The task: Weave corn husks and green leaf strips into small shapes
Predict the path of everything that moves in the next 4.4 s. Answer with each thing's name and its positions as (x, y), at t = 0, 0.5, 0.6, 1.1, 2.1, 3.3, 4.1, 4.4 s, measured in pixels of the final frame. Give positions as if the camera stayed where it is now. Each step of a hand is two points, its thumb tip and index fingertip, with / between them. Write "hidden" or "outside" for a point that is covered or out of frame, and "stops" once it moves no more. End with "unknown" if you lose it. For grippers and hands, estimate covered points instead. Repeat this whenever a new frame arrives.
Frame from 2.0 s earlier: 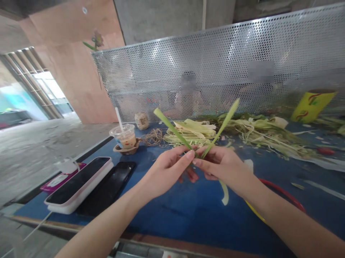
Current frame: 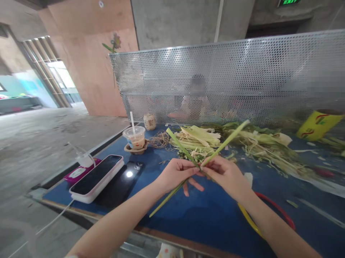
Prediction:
woven green leaf strips: (199, 168) (195, 162) (192, 159) (192, 157) (197, 168) (198, 172) (202, 170) (202, 170)
left hand: (200, 172)/(204, 172) (196, 164)/(197, 165) (194, 161)/(194, 162) (193, 159)/(192, 161) (196, 167)/(192, 167) (199, 171)/(197, 174) (200, 172)/(200, 174) (201, 176)/(200, 174)
right hand: (200, 169)/(200, 170) (208, 166)/(207, 166) (210, 166)/(206, 165) (195, 183)/(188, 184) (204, 174)/(199, 174) (202, 183)/(197, 166) (201, 172)/(201, 169) (201, 170)/(201, 171)

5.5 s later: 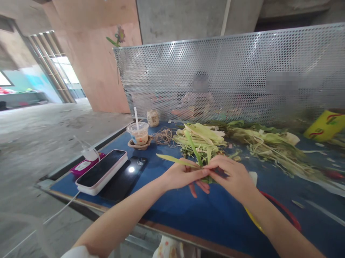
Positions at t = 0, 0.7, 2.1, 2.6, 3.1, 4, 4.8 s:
woven green leaf strips: (206, 172) (208, 185) (201, 175) (201, 174) (202, 175) (198, 165) (193, 158)
left hand: (210, 175)/(209, 183) (211, 179)/(205, 196) (204, 175)/(205, 183) (203, 172)/(197, 183) (204, 167)/(191, 181) (198, 170)/(189, 181) (193, 151)/(184, 166)
right hand: (205, 170)/(203, 172) (205, 151)/(195, 146) (205, 171)/(185, 168) (209, 174)/(196, 175) (209, 174)/(202, 181) (202, 175)/(195, 180) (192, 180)/(198, 186)

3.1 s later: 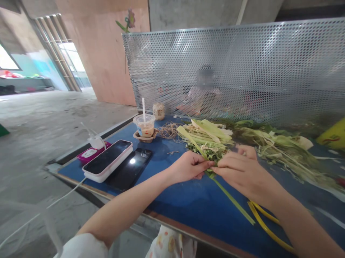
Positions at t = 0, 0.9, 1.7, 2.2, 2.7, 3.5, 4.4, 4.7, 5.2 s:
woven green leaf strips: (211, 172) (207, 162) (203, 154) (199, 144) (199, 145) (215, 157) (222, 155) (220, 158) (218, 165)
left hand: (215, 164)/(199, 177) (207, 167)/(196, 177) (203, 147)/(193, 161) (194, 141)/(191, 155) (195, 140)/(191, 152) (206, 170)/(202, 173) (211, 150)/(208, 164) (208, 155)/(206, 154) (213, 158)/(215, 161)
right hand: (219, 172)/(211, 178) (211, 172)/(203, 177) (200, 176)/(205, 183) (202, 175)/(210, 191) (208, 172)/(212, 173) (208, 163)/(207, 158) (218, 156)/(216, 161) (215, 163)/(212, 165) (217, 167)/(214, 177)

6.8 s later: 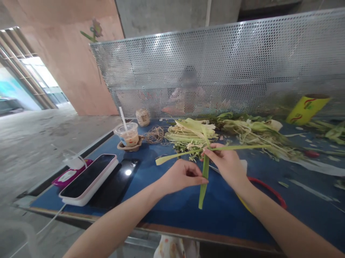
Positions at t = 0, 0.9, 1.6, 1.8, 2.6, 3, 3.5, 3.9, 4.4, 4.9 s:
woven green leaf strips: (206, 150) (192, 155) (194, 156) (190, 154) (196, 158) (198, 163) (195, 159) (195, 159) (200, 157) (206, 157)
left hand: (208, 183)/(201, 186) (202, 161)/(198, 161) (196, 158)/(194, 162) (190, 152)/(196, 155) (195, 160)/(194, 160) (198, 165)/(195, 165) (196, 159)/(190, 158) (192, 157)/(185, 160) (196, 157)/(187, 161) (205, 173)/(191, 159)
right hand: (201, 149)/(203, 156) (202, 153)/(197, 137) (209, 150)/(195, 146) (205, 153)/(190, 152) (202, 168)/(191, 149) (198, 165)/(195, 160) (197, 166)/(195, 165) (195, 163)/(194, 162) (199, 159)/(199, 155) (199, 159)/(201, 161)

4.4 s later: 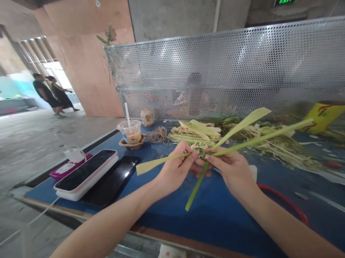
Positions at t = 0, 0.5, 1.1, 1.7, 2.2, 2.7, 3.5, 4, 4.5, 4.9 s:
woven green leaf strips: (205, 154) (211, 156) (207, 172) (203, 165) (206, 159) (198, 162) (197, 158) (199, 156) (198, 155) (196, 152)
left hand: (200, 153)/(190, 158) (210, 172)/(195, 156) (202, 155)/(202, 163) (195, 152)/(195, 154) (209, 184)/(201, 151) (206, 175)/(197, 149) (199, 156)/(201, 169) (198, 151)/(203, 147) (201, 162)/(207, 155) (201, 160)/(205, 164)
right hand: (204, 157)/(203, 153) (204, 157)/(206, 160) (198, 177)/(201, 182) (197, 163)/(196, 176) (203, 156)/(199, 169) unknown

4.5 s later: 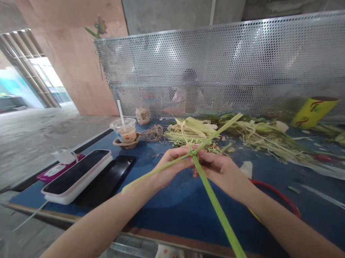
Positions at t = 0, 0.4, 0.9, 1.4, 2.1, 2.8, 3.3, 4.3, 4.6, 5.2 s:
woven green leaf strips: (193, 153) (191, 150) (190, 151) (193, 150) (189, 153) (203, 152) (205, 152) (200, 166) (200, 165) (208, 160)
left hand: (197, 160)/(203, 153) (197, 158)/(200, 162) (197, 158)/(200, 158) (200, 161)/(204, 162) (195, 161)/(198, 161) (201, 160)/(197, 168) (204, 164)/(198, 173) (198, 153)/(191, 167) (191, 149)/(187, 166) (200, 163)/(189, 186)
right hand: (193, 167)/(186, 165) (194, 166)/(195, 176) (195, 165)/(195, 180) (196, 164)/(195, 177) (192, 165)/(187, 177) (200, 156)/(197, 154) (201, 154)/(198, 159) (195, 161)/(202, 184) (195, 160)/(204, 181) (200, 155)/(210, 171)

